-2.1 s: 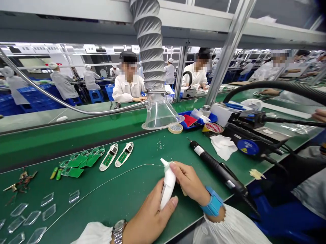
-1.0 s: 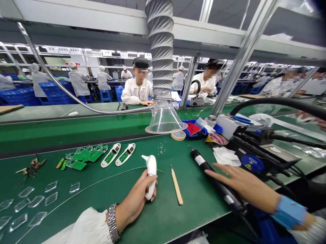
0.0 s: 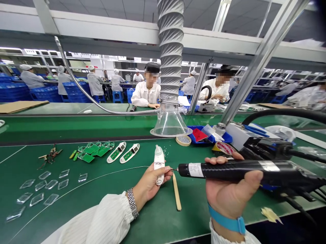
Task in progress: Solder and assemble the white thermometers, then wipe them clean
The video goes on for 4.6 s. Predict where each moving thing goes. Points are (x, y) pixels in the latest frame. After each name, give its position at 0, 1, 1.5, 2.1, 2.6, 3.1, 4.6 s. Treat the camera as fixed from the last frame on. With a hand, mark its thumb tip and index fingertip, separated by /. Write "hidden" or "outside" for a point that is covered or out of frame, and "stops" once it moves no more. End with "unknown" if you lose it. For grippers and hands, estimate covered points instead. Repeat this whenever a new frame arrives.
white thermometer body: (159, 164) (159, 176) (160, 176) (163, 188) (169, 205) (163, 190) (154, 192)
black electric screwdriver: (235, 171) (232, 208) (233, 199) (211, 185) stops
left hand: (170, 168)/(165, 163) (166, 169)/(167, 171) (162, 168)/(168, 171) (159, 171)/(173, 179) (174, 234)/(172, 211) (170, 206)/(167, 200) (150, 170)/(157, 157)
right hand: (258, 169)/(235, 156) (300, 229)/(226, 186) (232, 201)/(230, 178) (197, 203)/(188, 192) (178, 210)/(169, 187) (172, 177)/(161, 173) (150, 209)/(147, 194)

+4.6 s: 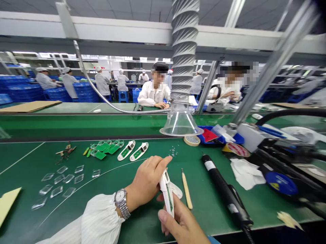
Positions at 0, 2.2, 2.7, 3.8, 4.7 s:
white thermometer body: (167, 191) hidden (213, 190) (214, 192) (217, 195)
white wiping cloth: (247, 174) (242, 136) (225, 198) (231, 204) (235, 211)
right hand: (164, 207)/(159, 192) (236, 126)/(233, 125) (227, 201)/(215, 188) (219, 193)/(218, 198) (220, 198)/(223, 207)

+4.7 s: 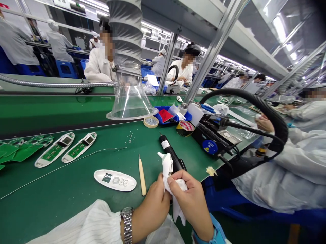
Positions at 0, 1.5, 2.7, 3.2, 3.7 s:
white wiping cloth: (178, 192) (178, 192) (181, 190) (183, 198) (186, 207)
right hand: (169, 177)/(171, 184) (171, 184)/(167, 179) (174, 178)/(171, 179) unknown

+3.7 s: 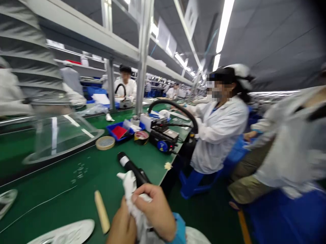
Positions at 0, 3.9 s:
white wiping cloth: (143, 213) (137, 209)

